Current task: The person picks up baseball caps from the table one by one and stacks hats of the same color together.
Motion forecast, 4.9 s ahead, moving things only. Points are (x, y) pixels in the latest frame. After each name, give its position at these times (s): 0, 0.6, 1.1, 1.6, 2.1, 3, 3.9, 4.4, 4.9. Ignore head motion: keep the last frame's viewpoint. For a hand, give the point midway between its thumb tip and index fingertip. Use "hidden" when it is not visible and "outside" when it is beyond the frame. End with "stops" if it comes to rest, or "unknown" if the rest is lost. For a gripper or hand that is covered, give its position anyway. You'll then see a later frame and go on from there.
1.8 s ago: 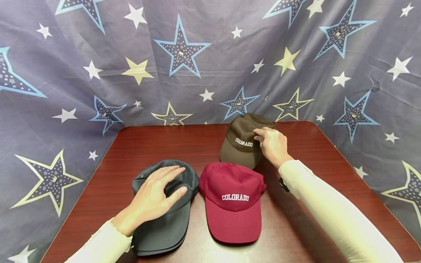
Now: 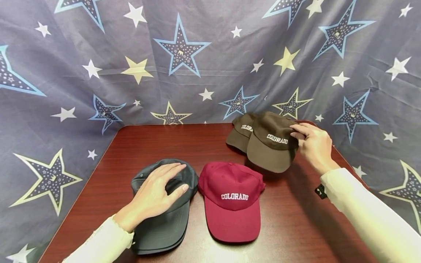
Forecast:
brown Colorado baseball cap: (273, 142) (281, 153) (292, 170) (298, 188) (301, 198) (300, 196) (285, 198) stops
right hand: (285, 129) (297, 140) (305, 154) (307, 169) (307, 180) (307, 177) (305, 158) (275, 143) (258, 134)

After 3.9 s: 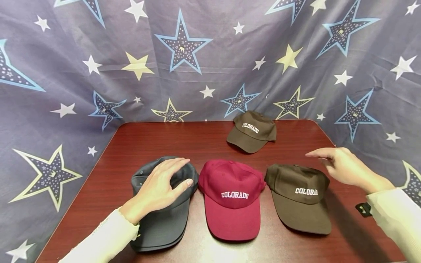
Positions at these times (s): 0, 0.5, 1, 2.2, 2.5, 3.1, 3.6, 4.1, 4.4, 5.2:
brown Colorado baseball cap: (252, 131) (252, 131) (252, 131) (252, 131) (244, 131) (244, 141) (244, 145) (245, 135) (247, 129) (262, 138)
left hand: (186, 171) (190, 170) stops
right hand: (307, 157) (276, 142) (260, 132) (246, 128) (244, 128) (249, 133) (250, 131) (250, 121) (254, 116) (271, 122)

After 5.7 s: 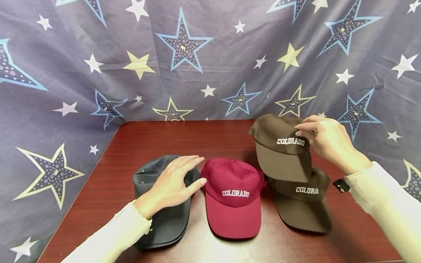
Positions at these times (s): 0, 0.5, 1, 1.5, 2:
brown Colorado baseball cap: (283, 147) (299, 160) (308, 169) (308, 176) (302, 188)
right hand: (290, 131) (306, 141) (315, 150) (312, 160) (308, 170)

